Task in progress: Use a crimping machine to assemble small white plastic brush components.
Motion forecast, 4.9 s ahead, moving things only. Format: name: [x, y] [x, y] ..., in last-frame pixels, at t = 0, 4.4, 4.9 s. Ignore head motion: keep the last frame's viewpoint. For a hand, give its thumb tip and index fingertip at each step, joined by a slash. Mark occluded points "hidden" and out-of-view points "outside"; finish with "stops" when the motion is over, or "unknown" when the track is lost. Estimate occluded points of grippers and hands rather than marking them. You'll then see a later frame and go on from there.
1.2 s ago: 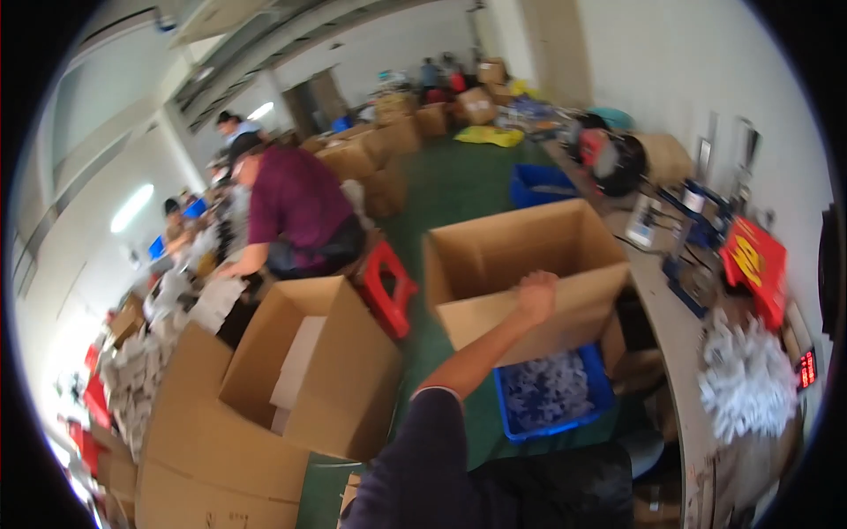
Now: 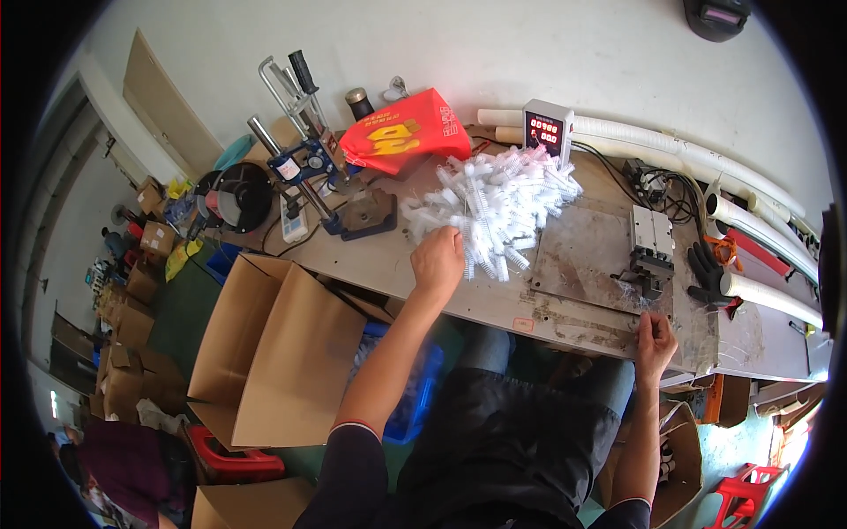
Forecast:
left hand: [464, 241]/[452, 232] [496, 254]/[476, 234] [491, 248]/[477, 233]

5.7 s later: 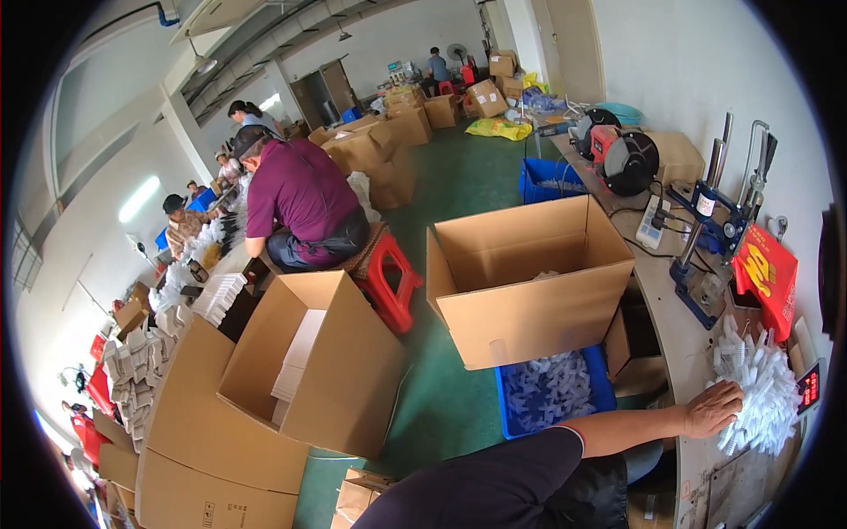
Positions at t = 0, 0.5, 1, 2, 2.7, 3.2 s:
left hand: [729, 423]/[734, 412] [629, 472]/[630, 467] [630, 473]/[631, 468] outside/[604, 525] [531, 461]/[523, 459] [537, 468]/[528, 464]

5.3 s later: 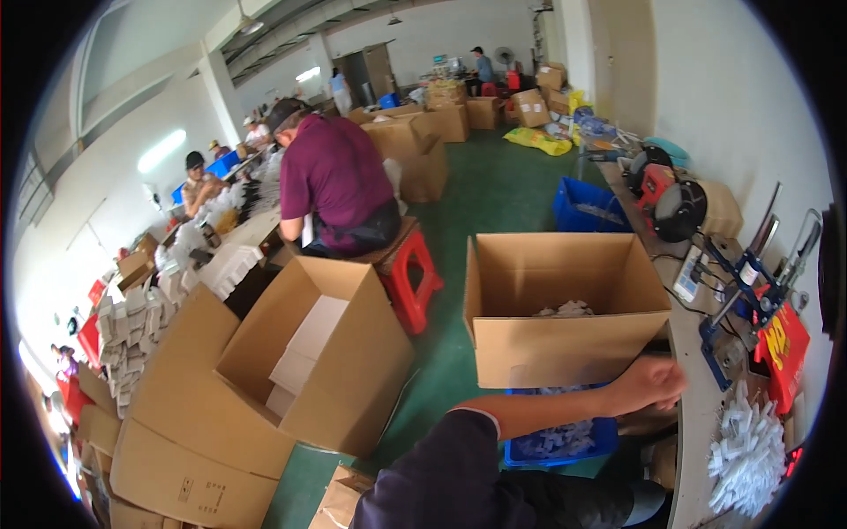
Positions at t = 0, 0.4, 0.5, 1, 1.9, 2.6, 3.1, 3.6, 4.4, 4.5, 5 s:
left hand: [683, 385]/[681, 393] [659, 405]/[665, 417] [625, 482]/[627, 480] unknown

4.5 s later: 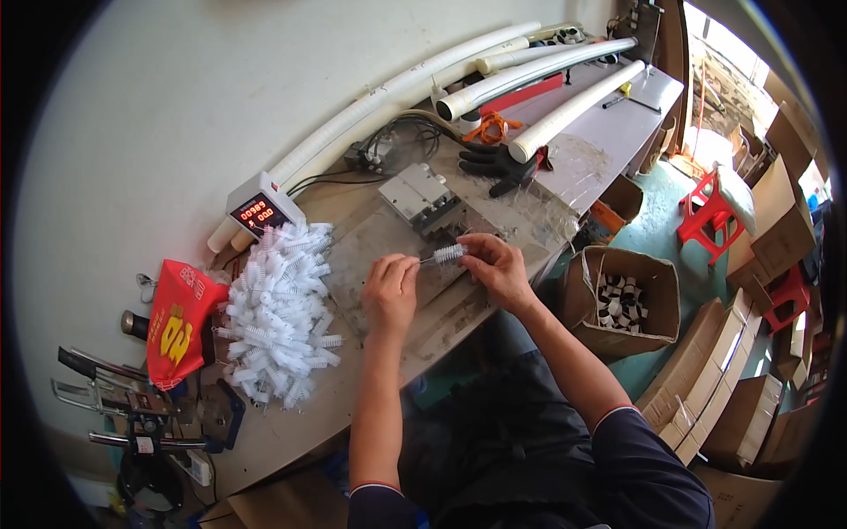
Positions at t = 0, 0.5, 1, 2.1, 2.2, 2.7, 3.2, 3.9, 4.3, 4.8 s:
small white bristle brush: [447, 254] [457, 263] [350, 280] [315, 344] [317, 341] [317, 343] [314, 345] [387, 242] [386, 240] [378, 243]
small white bristle brush: hidden hidden hidden [375, 331] [378, 329] [372, 322] [360, 326] [454, 245] stops
left hand: [415, 264]/[413, 260] [440, 272]/[438, 268] [349, 295]/[342, 291] [318, 358]/[314, 357] [320, 357]/[315, 356] [321, 358]/[317, 357] [318, 360]/[313, 358] [385, 268]/[379, 265] [384, 261]/[378, 260] [376, 262]/[369, 262]
right hand: [464, 259]/[460, 241] [470, 259]/[469, 253] [404, 302]/[402, 290] [389, 325]/[371, 324] [390, 324]/[365, 324] [380, 315]/[364, 320] [380, 319]/[378, 315] [469, 260]/[473, 260] [469, 254]/[473, 256] [468, 251]/[473, 254]

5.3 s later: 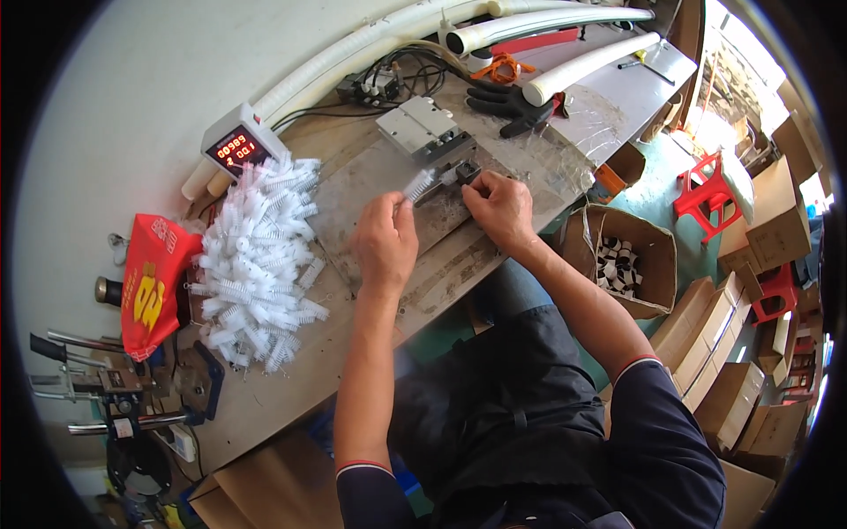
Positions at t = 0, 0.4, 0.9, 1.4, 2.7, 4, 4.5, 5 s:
small white bristle brush: [418, 185] [441, 188] [418, 197] [437, 198] [246, 345] [253, 332] stops
small white bristle brush: [466, 184] [462, 185] [446, 192] [446, 200] [250, 337] [258, 324] stops
small white bristle brush: hidden hidden hidden hidden [315, 270] [314, 269] [396, 251] [375, 238]
left hand: [406, 200]/[398, 199] [423, 200]/[421, 196] [406, 213]/[403, 207] [425, 214]/[421, 210] [263, 350]/[272, 339] [271, 339]/[279, 330] stops
right hand: [467, 189]/[474, 192] [463, 189]/[470, 191] [464, 193]/[458, 181] [460, 188]/[457, 197] [324, 307]/[321, 297] [328, 304]/[329, 294] [402, 249]/[414, 245] [400, 233]/[402, 230]

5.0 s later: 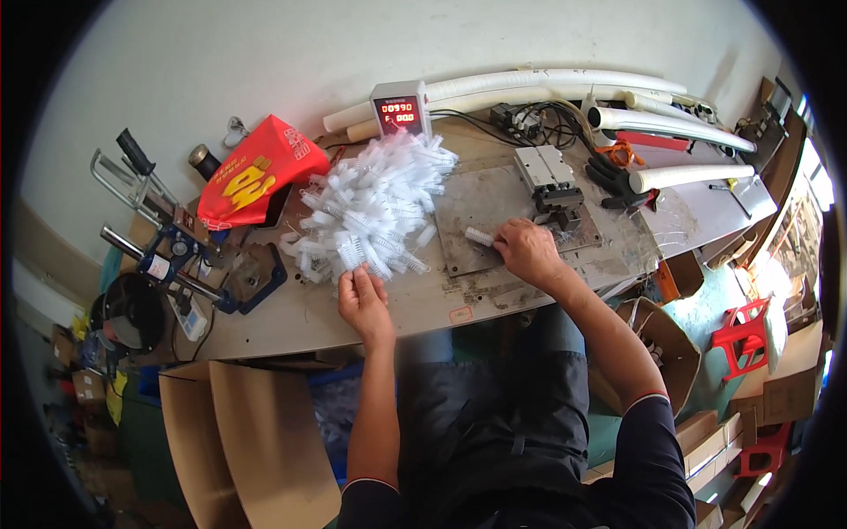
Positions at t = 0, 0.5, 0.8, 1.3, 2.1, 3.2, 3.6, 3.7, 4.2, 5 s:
small white bristle brush: [347, 254] [358, 259] [464, 213] [471, 182] [502, 196] [497, 204] [465, 202] [456, 201] [482, 249] [476, 264]
small white bristle brush: [355, 251] [367, 257] [472, 212] [479, 181] [510, 197] [506, 204] [471, 200] [462, 199] [489, 244] [482, 259]
small white bristle brush: [479, 237] [553, 237] [559, 227] [561, 224] [560, 228] [515, 205] [476, 197] [468, 196] [496, 237] [490, 252]
small white bristle brush: [426, 235] [426, 235] [426, 235] [426, 235] [426, 235] [426, 235] [426, 235] [426, 235] [426, 235] [455, 228]
left hand: [358, 268]/[369, 267] [376, 272]/[384, 267] [460, 234]/[462, 231] [468, 204]/[468, 203] [494, 211]/[490, 214] [505, 231]/[511, 229] [479, 225]/[484, 222] [473, 225]/[478, 221] [474, 250]/[469, 237] [476, 258]/[469, 246]
right hand: [500, 242]/[503, 240] [562, 255]/[564, 257] [565, 245]/[567, 247] [566, 240]/[570, 245] [561, 233]/[564, 240] [557, 230]/[560, 237] [560, 230]/[562, 235] [560, 229]/[562, 235] [463, 241]/[457, 230] [463, 271]/[458, 249]

